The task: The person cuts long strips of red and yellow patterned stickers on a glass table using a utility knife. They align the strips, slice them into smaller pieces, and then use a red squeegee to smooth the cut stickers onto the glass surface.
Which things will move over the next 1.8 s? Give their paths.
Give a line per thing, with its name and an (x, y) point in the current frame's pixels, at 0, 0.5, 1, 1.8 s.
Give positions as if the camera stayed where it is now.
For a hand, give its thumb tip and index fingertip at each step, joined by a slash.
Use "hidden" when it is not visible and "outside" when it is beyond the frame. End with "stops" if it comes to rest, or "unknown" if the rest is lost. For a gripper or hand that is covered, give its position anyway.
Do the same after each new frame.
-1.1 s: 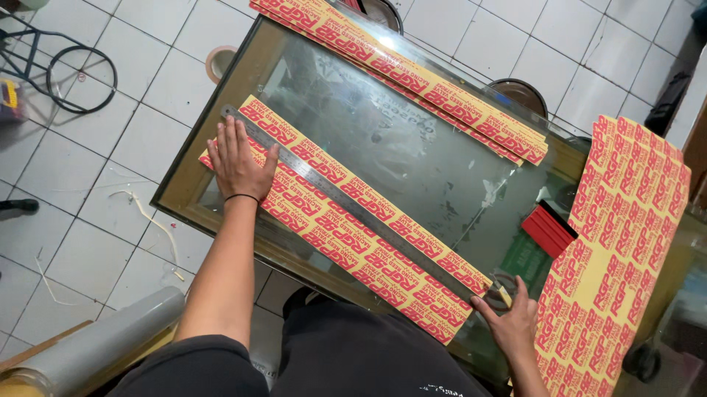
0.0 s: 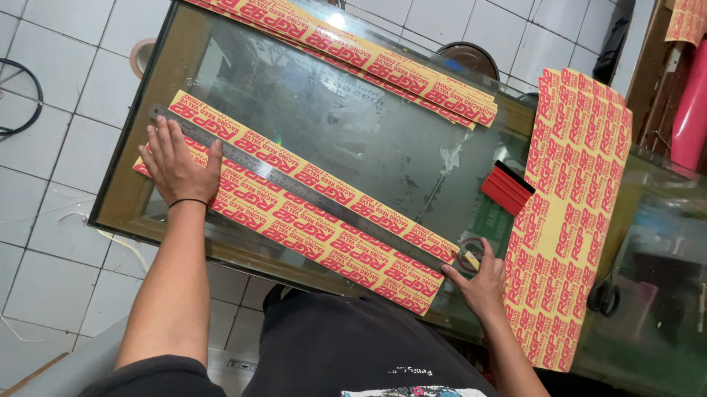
yellow and black utility knife: (472, 261) (473, 260) (480, 232) (184, 115)
left hand: (221, 143)/(173, 122) (220, 143)/(173, 121) (246, 154)/(171, 117) (245, 160)/(177, 120)
right hand: (442, 266)/(485, 239) (442, 266)/(485, 238) (461, 236)/(472, 226) (198, 119)/(185, 112)

